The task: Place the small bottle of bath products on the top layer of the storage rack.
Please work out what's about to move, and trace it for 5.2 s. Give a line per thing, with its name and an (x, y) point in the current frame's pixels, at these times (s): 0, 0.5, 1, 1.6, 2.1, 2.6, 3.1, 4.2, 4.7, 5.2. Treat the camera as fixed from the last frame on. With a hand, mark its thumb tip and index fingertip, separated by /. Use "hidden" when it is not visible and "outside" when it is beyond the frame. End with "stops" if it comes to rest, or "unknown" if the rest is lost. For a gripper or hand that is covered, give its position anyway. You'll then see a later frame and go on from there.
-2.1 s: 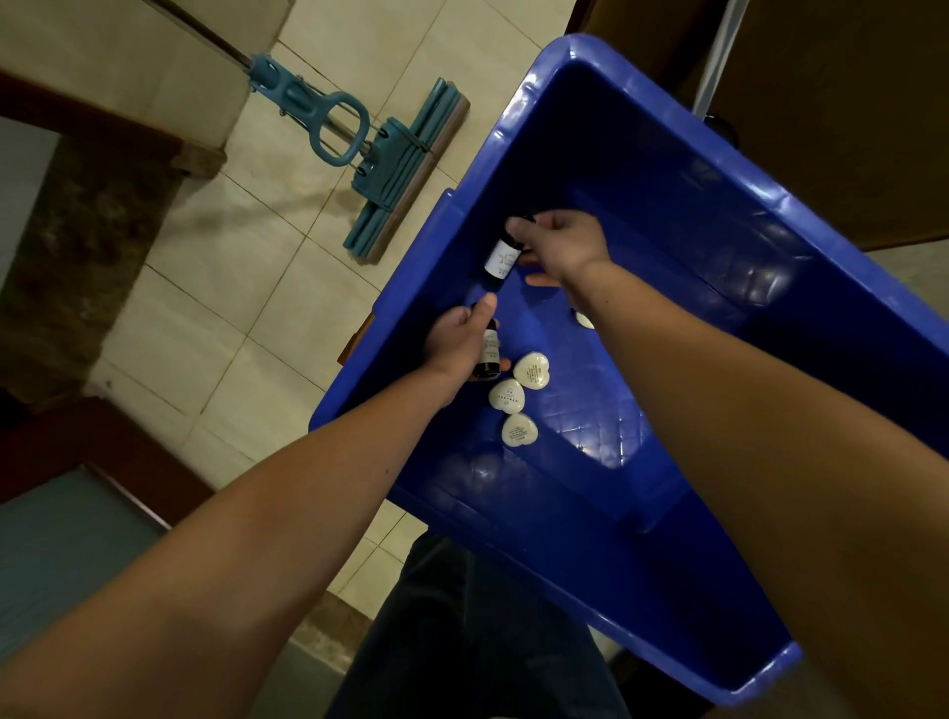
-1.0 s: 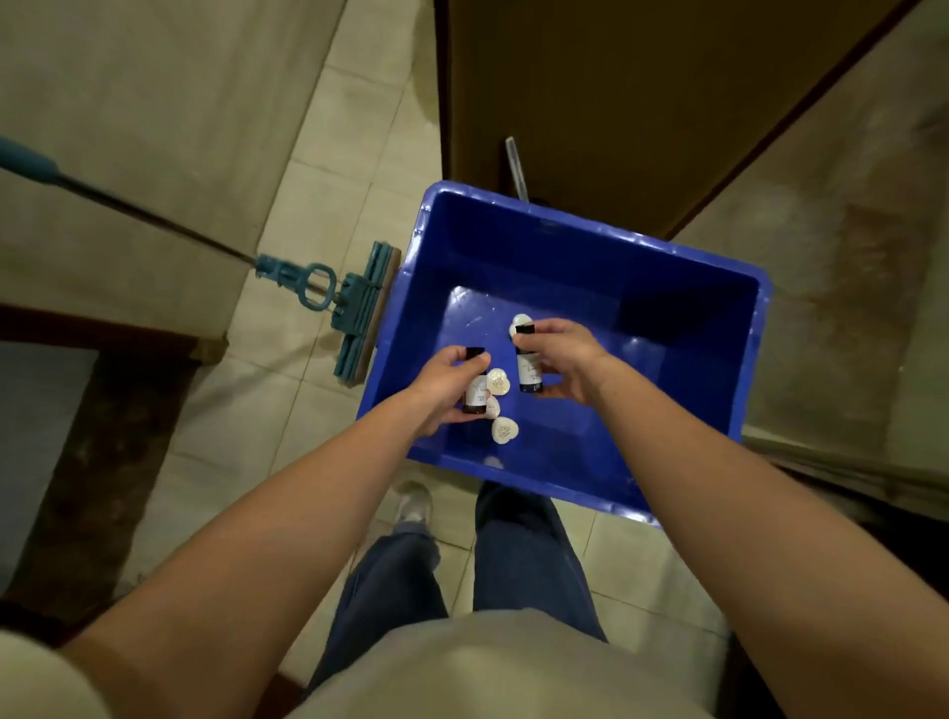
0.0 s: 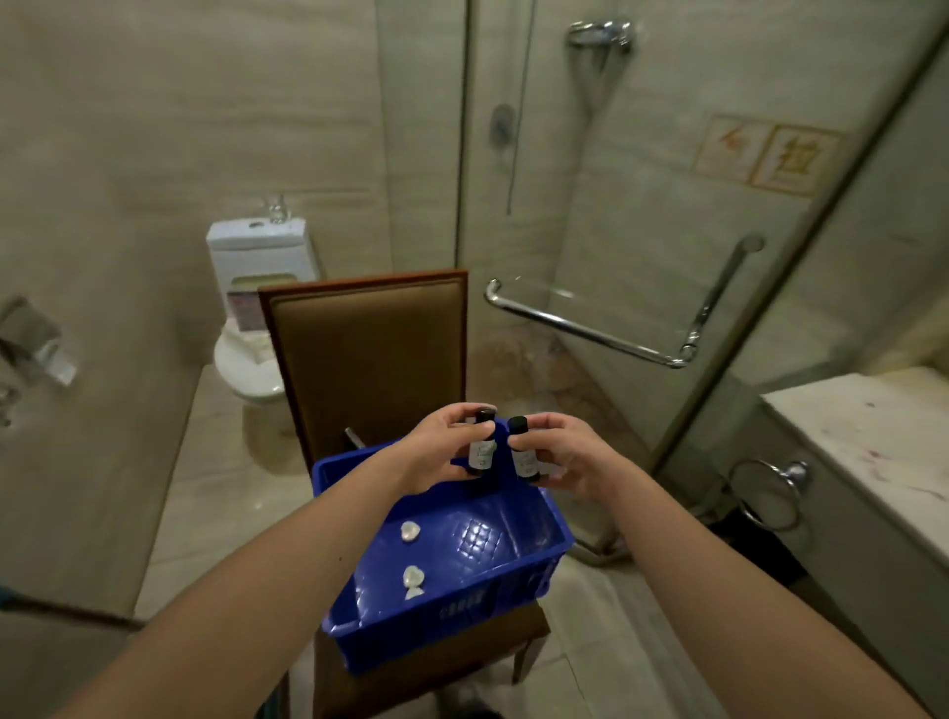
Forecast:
small dark bottle with white label: (482, 442) (699, 427) outside outside outside outside outside outside outside outside
small dark bottle with white label: (522, 449) (758, 445) outside outside outside outside outside outside outside outside
left hand: (492, 429)/(497, 412) (710, 416)/(725, 400) outside outside outside outside outside outside outside outside
right hand: (506, 449)/(511, 428) (738, 436)/(749, 415) outside outside outside outside unknown

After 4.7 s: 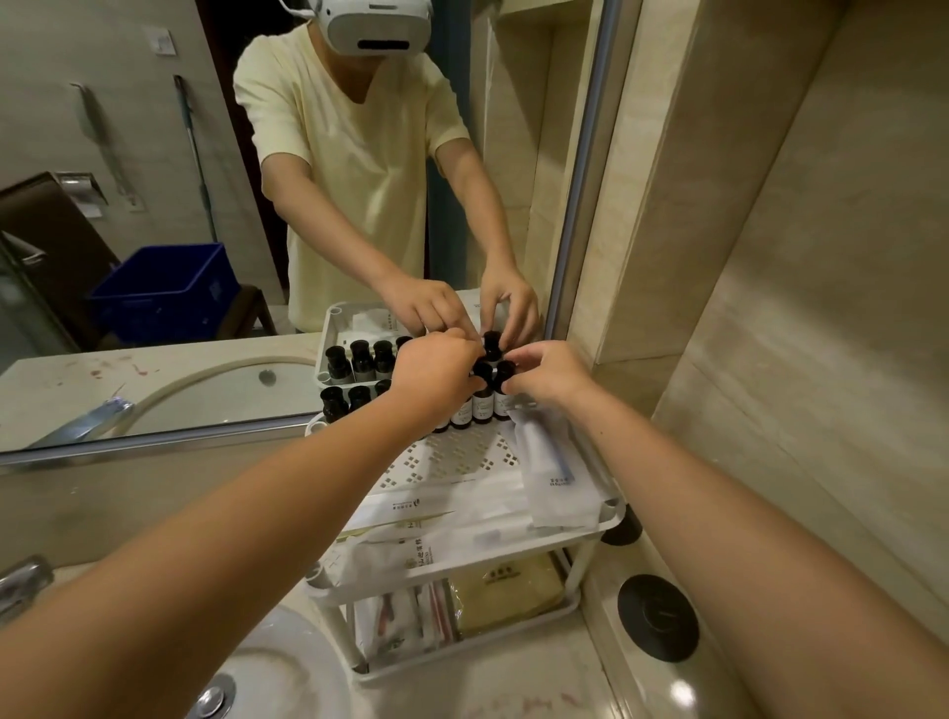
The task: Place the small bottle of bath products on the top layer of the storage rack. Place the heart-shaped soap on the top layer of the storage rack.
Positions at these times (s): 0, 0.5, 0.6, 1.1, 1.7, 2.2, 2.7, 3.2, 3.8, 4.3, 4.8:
left hand: (484, 373)/(479, 348) (456, 395)/(447, 352) (432, 418)/(418, 370) (192, 588)/(163, 515) outside unknown
right hand: (503, 394)/(498, 366) (495, 389)/(502, 349) (472, 405)/(481, 361) (266, 575)/(273, 482) outside unknown

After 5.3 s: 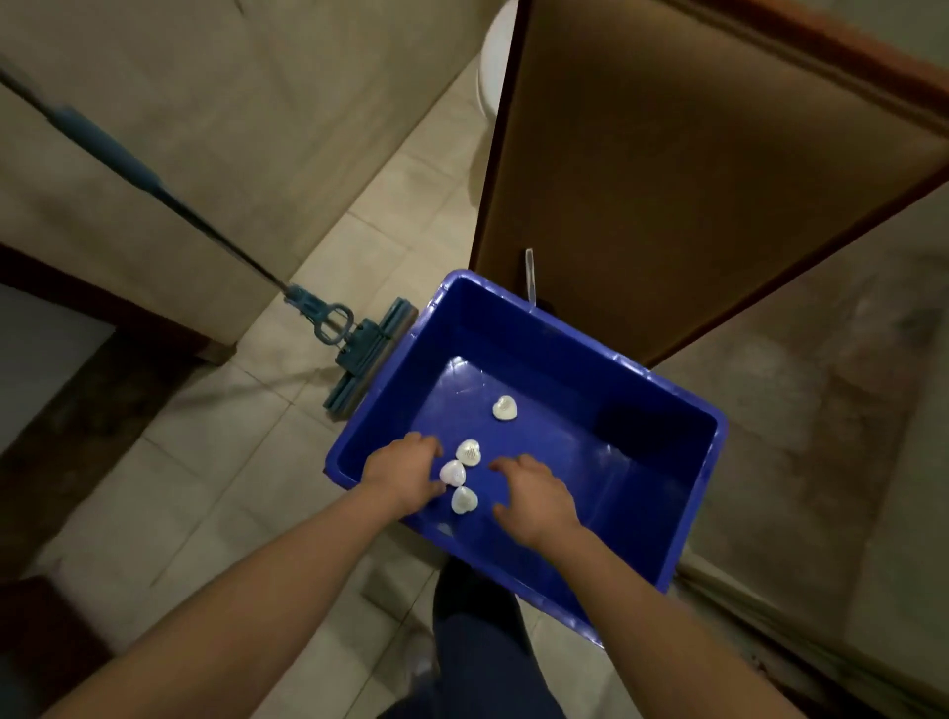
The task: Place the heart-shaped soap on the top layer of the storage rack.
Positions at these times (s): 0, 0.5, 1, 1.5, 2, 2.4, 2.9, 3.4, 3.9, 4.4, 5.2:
white heart-shaped soap: (452, 473) (452, 473) (456, 474) (458, 479) (474, 454) (496, 420) (541, 412) (634, 547) outside hidden hidden
white heart-shaped soap: (464, 501) (464, 501) (463, 500) (468, 504) (496, 488) (546, 455) (590, 477) (711, 698) outside hidden hidden
left hand: (446, 480)/(438, 446) (452, 467)/(441, 446) (461, 468)/(442, 459) (464, 480)/(449, 470) (479, 454)/(471, 452) (504, 426)/(496, 425) (541, 410)/(545, 399) (641, 599)/(669, 534) outside unknown
right hand: (497, 499)/(494, 456) (469, 502)/(477, 488) (464, 498)/(479, 486) (466, 500)/(478, 499) (490, 492)/(497, 487) (539, 457)/(541, 454) (599, 461)/(578, 453) (640, 654)/(732, 630) outside unknown

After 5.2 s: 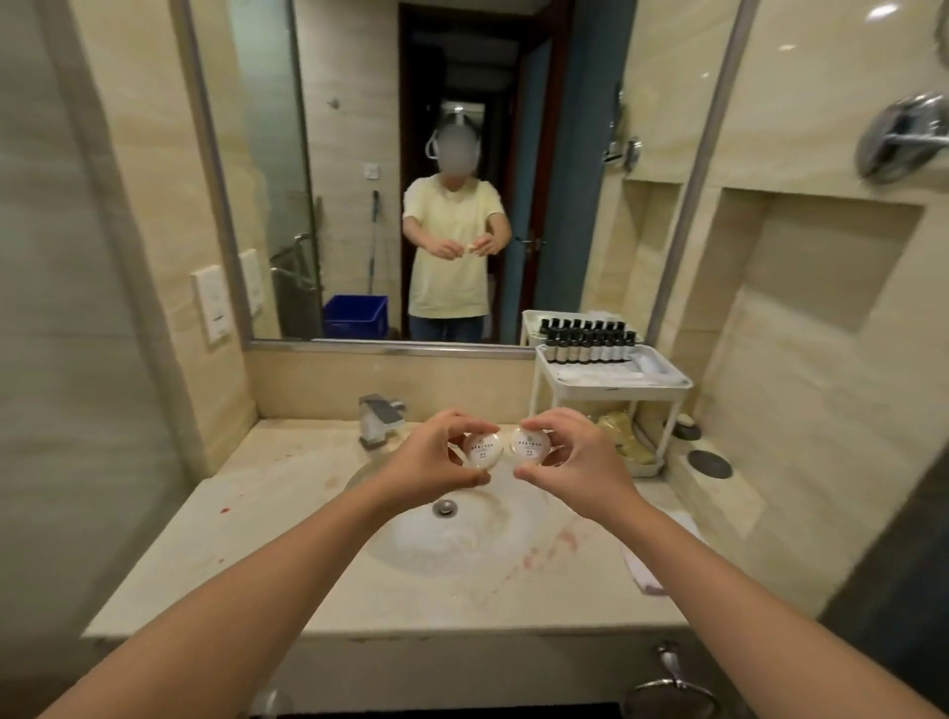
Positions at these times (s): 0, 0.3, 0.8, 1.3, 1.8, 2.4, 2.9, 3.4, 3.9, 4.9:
white heart-shaped soap: (483, 448) (502, 396) (546, 361) (579, 334) (573, 344) (567, 353) (566, 353) (572, 349) (572, 349) hidden
white heart-shaped soap: (529, 446) (552, 401) (591, 367) (611, 329) (592, 337) (587, 346) (584, 348) (590, 345) (590, 345) hidden
left hand: (487, 477)/(497, 429) (510, 427)/(523, 385) (551, 389)/(560, 355) (582, 355)/(582, 333) (571, 360)/(571, 344) (559, 363)/(562, 355) (560, 363)/(561, 351) (546, 348)/(542, 335) (469, 376)/(452, 358) outside/(66, 705)
right hand: (514, 474)/(516, 429) (535, 430)/(544, 386) (575, 392)/(584, 358) (597, 349)/(606, 333) (580, 353)/(589, 345) (575, 360)/(584, 354) (575, 362)/(579, 356) (569, 346)/(567, 338) (491, 377)/(482, 354) (190, 686)/(141, 639)

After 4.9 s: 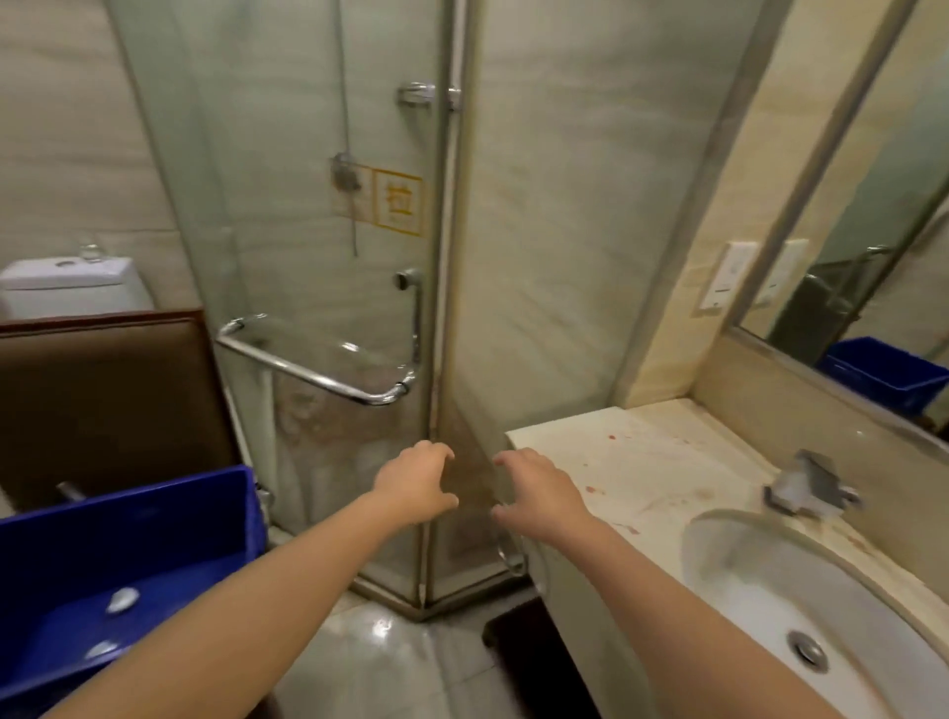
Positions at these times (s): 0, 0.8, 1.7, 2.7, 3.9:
left hand: (461, 497)/(452, 451) (163, 547)/(143, 506) (60, 583)/(20, 572) (67, 638)/(52, 639) (103, 643)/(97, 645)
right hand: (490, 505)/(493, 454) (188, 516)/(182, 470) (113, 524)/(86, 506) (99, 589)/(92, 575) (127, 618)/(122, 615)

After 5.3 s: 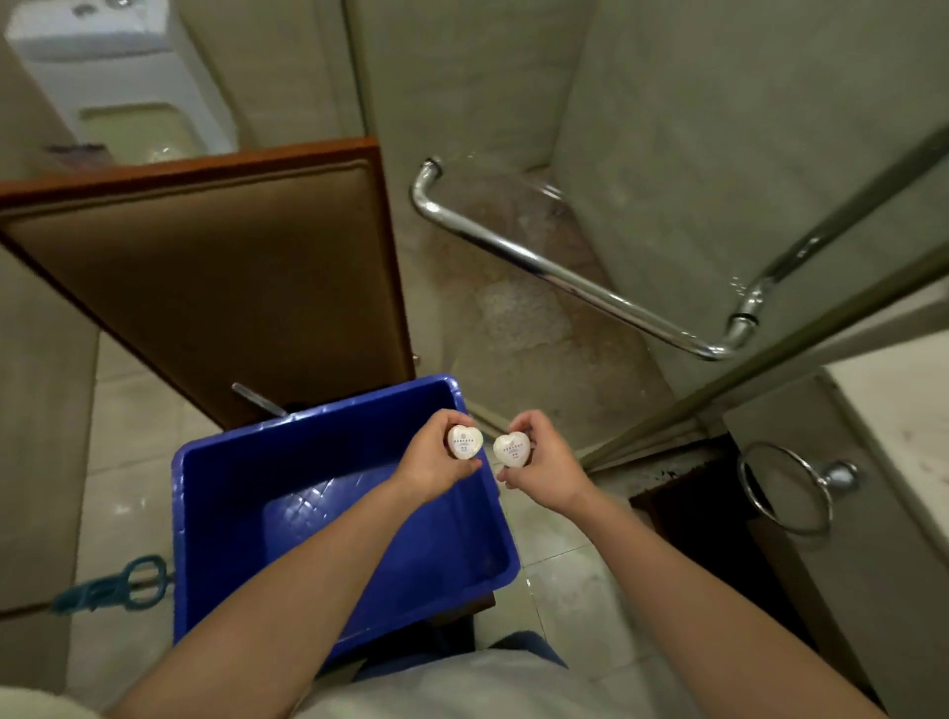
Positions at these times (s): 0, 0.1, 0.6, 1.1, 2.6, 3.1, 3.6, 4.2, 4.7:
white heart-shaped soap: (464, 442) (488, 441) (692, 494) outside hidden hidden outside outside outside
white heart-shaped soap: (512, 449) (537, 453) (756, 522) outside hidden hidden hidden outside outside
left hand: (478, 466)/(471, 429) (501, 469)/(495, 430) (690, 535)/(700, 483) outside unknown
right hand: (501, 476)/(510, 436) (523, 482)/(537, 440) (731, 559)/(772, 519) outside unknown

